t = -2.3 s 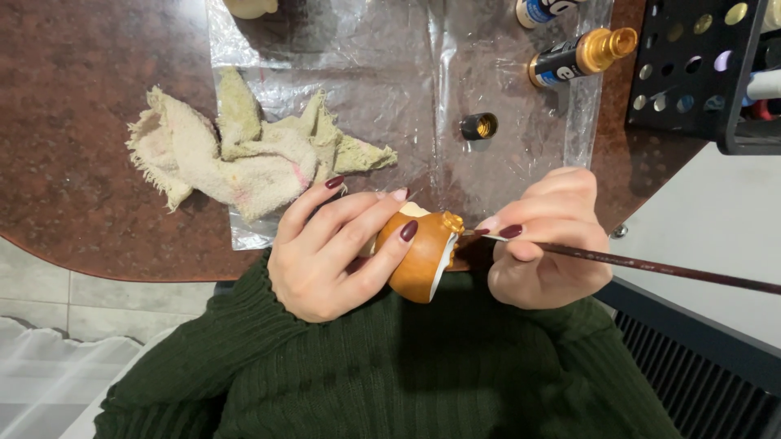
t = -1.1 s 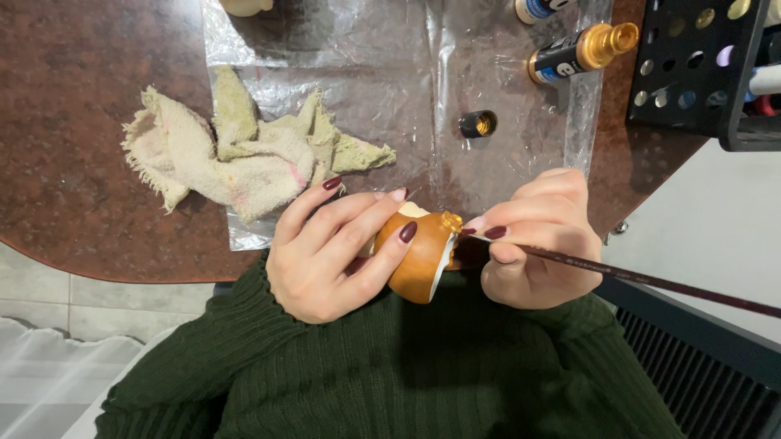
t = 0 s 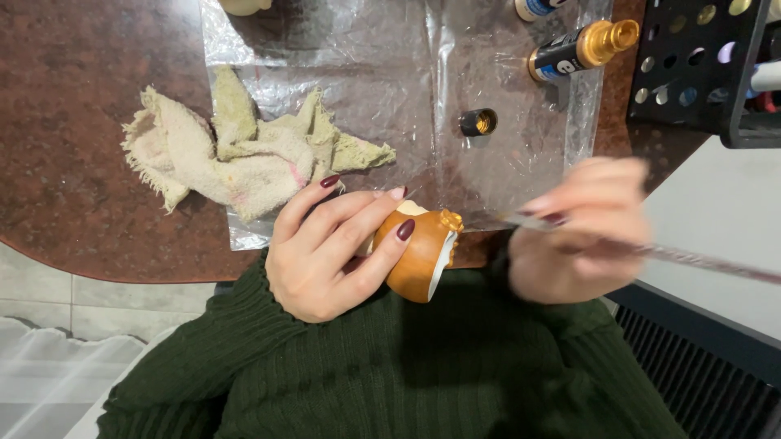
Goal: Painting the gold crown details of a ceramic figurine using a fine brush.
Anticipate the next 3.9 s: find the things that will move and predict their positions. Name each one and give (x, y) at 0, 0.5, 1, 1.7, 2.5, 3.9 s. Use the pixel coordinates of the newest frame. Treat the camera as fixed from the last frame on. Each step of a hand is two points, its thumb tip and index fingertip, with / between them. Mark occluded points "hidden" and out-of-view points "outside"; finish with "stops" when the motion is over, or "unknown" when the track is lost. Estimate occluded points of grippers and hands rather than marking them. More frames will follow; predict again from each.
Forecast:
fine paintbrush with dark red handle: (653, 251) (592, 118) (585, 127) (627, 230) (621, 237) (621, 251)
right hand: (571, 245)/(561, 224) (498, 121)/(503, 110) (491, 120)/(499, 110) (508, 237)/(513, 210) (500, 239)/(510, 213) (500, 245)/(512, 215)

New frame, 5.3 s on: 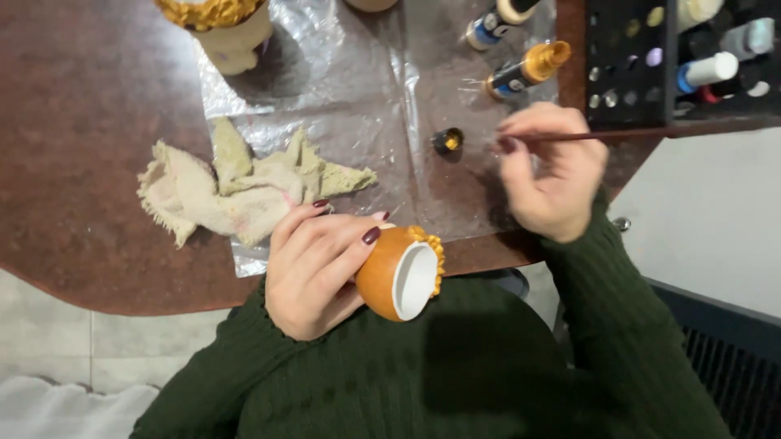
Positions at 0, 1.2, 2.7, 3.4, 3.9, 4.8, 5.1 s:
ceramic girl figurine with gold crown and pink top: (387, 270) (389, 267) (355, 293) stops
fine paintbrush with dark red handle: (592, 135) (618, 159) (547, 193) (548, 199) (554, 239) stops
left hand: (383, 266)/(368, 234) (381, 265)/(372, 235) (297, 256)/(392, 227) (310, 306)/(415, 257) (323, 335)/(413, 259) (324, 333)/(408, 255) (323, 332)/(407, 256)
right hand: (512, 140)/(514, 127) (555, 141)/(556, 136) (486, 218)/(531, 186) (484, 221)/(526, 193) (495, 249)/(537, 229) (480, 259)/(525, 237) (474, 258)/(520, 236)

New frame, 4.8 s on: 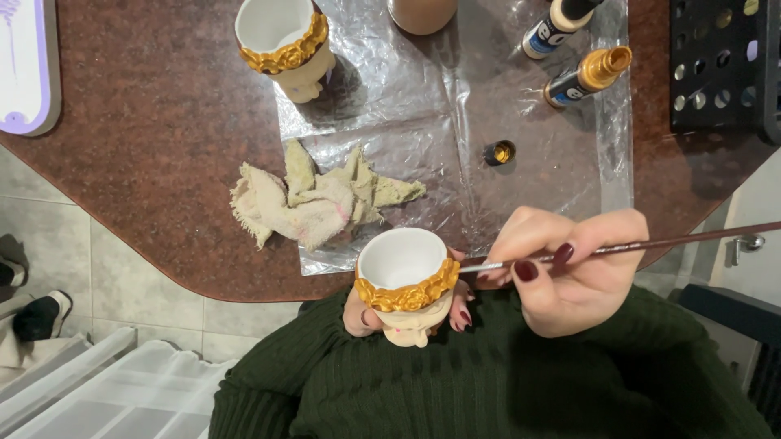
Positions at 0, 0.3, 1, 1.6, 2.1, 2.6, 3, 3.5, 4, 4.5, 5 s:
fine paintbrush with dark red handle: (610, 250) (613, 247) (616, 256) (610, 256) (612, 182) (582, 164) (581, 173) (583, 203) (590, 200) (580, 211) (729, 141)
left hand: (369, 321)/(462, 255) (369, 319)/(461, 255) (369, 321)/(460, 256) (368, 321)/(461, 256) (357, 250)/(472, 283) (364, 248)/(472, 288) (364, 249)/(472, 288) (367, 250)/(475, 290) (371, 256)/(481, 292) (372, 259)/(484, 293) (405, 351)/(443, 249)
right hand: (527, 264)/(581, 242) (521, 262)/(575, 241) (534, 257)/(589, 239) (518, 270)/(572, 249) (543, 227)/(598, 177) (486, 242)/(524, 203) (485, 240)/(522, 201) (483, 255)/(526, 219) (486, 241)/(528, 208) (474, 261)/(513, 226) (678, 152)/(698, 134)

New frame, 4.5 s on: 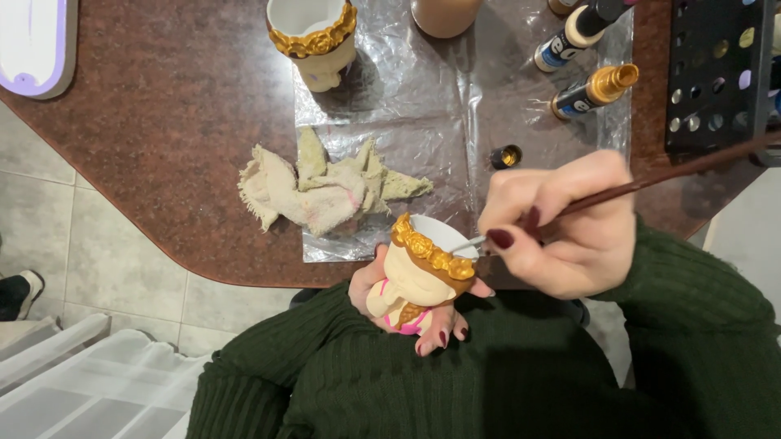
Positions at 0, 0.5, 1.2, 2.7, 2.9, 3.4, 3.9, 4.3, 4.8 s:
ceramic girl figurine with gold crown and pink top: (421, 274) (428, 273) (453, 290) (443, 270) stops
fine paintbrush with dark red handle: (610, 193) (744, 139) (656, 318) (603, 336) (605, 337) (598, 334) stops
left hand: (378, 244)/(483, 286) (419, 327)/(455, 235) (448, 278)/(439, 246) (431, 255)/(441, 244) stops
right hand: (499, 240)/(545, 204) (699, 147)/(714, 133) (576, 265)/(585, 278) (547, 280)/(558, 283) (545, 280)/(558, 282) (539, 283)/(554, 283) (543, 284)/(555, 285) (536, 283)/(554, 289) (542, 287)/(558, 289)

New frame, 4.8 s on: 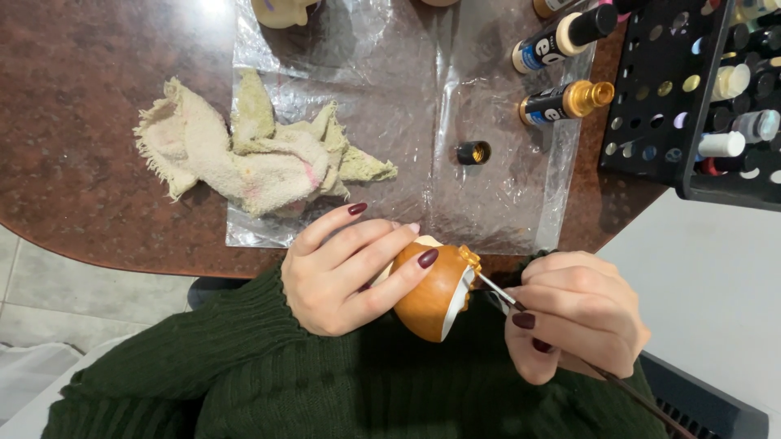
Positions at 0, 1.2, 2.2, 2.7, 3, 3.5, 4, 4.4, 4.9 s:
ceramic girl figurine with gold crown and pink top: (422, 285) (421, 283) (422, 285) (422, 285) (422, 285) (424, 304) (379, 238) (384, 210) (389, 257)
fine paintbrush with dark red handle: (583, 360) (583, 356) (602, 347) (602, 347) (601, 345) (739, 286) (696, 249) (682, 225) (668, 212)
left hand: (401, 263)/(425, 257) (401, 263)/(423, 254) (405, 264)/(427, 258) (403, 262)/(428, 257) (404, 263)/(426, 256) (398, 276)/(421, 278) (311, 209)/(450, 229) (337, 174)/(457, 228) (353, 205)/(458, 269)
right hand: (527, 308)/(541, 310) (528, 306)/(542, 305) (544, 296)/(551, 297) (549, 294)/(555, 297) (540, 293)/(547, 294) (711, 270)/(725, 258) (669, 217)/(671, 201) (639, 186)/(635, 174) (614, 181)/(605, 169)

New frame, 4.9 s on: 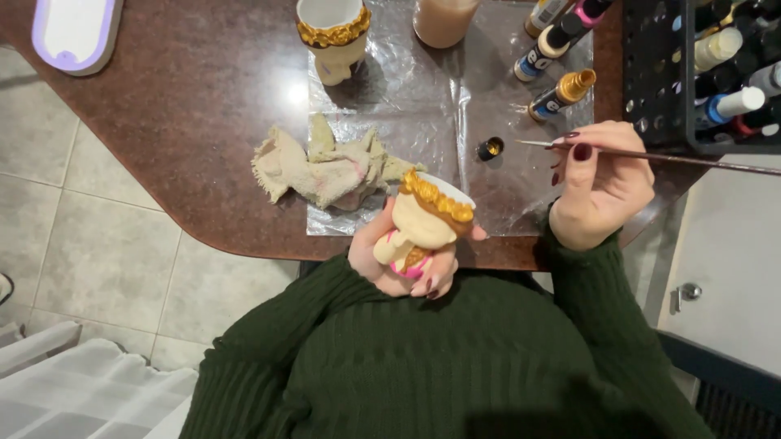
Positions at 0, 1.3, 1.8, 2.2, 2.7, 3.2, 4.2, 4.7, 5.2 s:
ceramic girl figurine with gold crown and pink top: (422, 226) (437, 221) stops
fine paintbrush with dark red handle: (637, 155) (580, 144) (548, 241) (535, 255) stops
left hand: (392, 189)/(479, 233) (411, 208)/(480, 227) stops
right hand: (583, 139)/(579, 133) (517, 147)/(522, 146) (527, 218)/(535, 210) (505, 226)/(506, 217) (502, 228)/(505, 217) (503, 228)/(503, 218) (499, 231)/(498, 220) (497, 226)/(500, 218) (500, 228)/(505, 217)

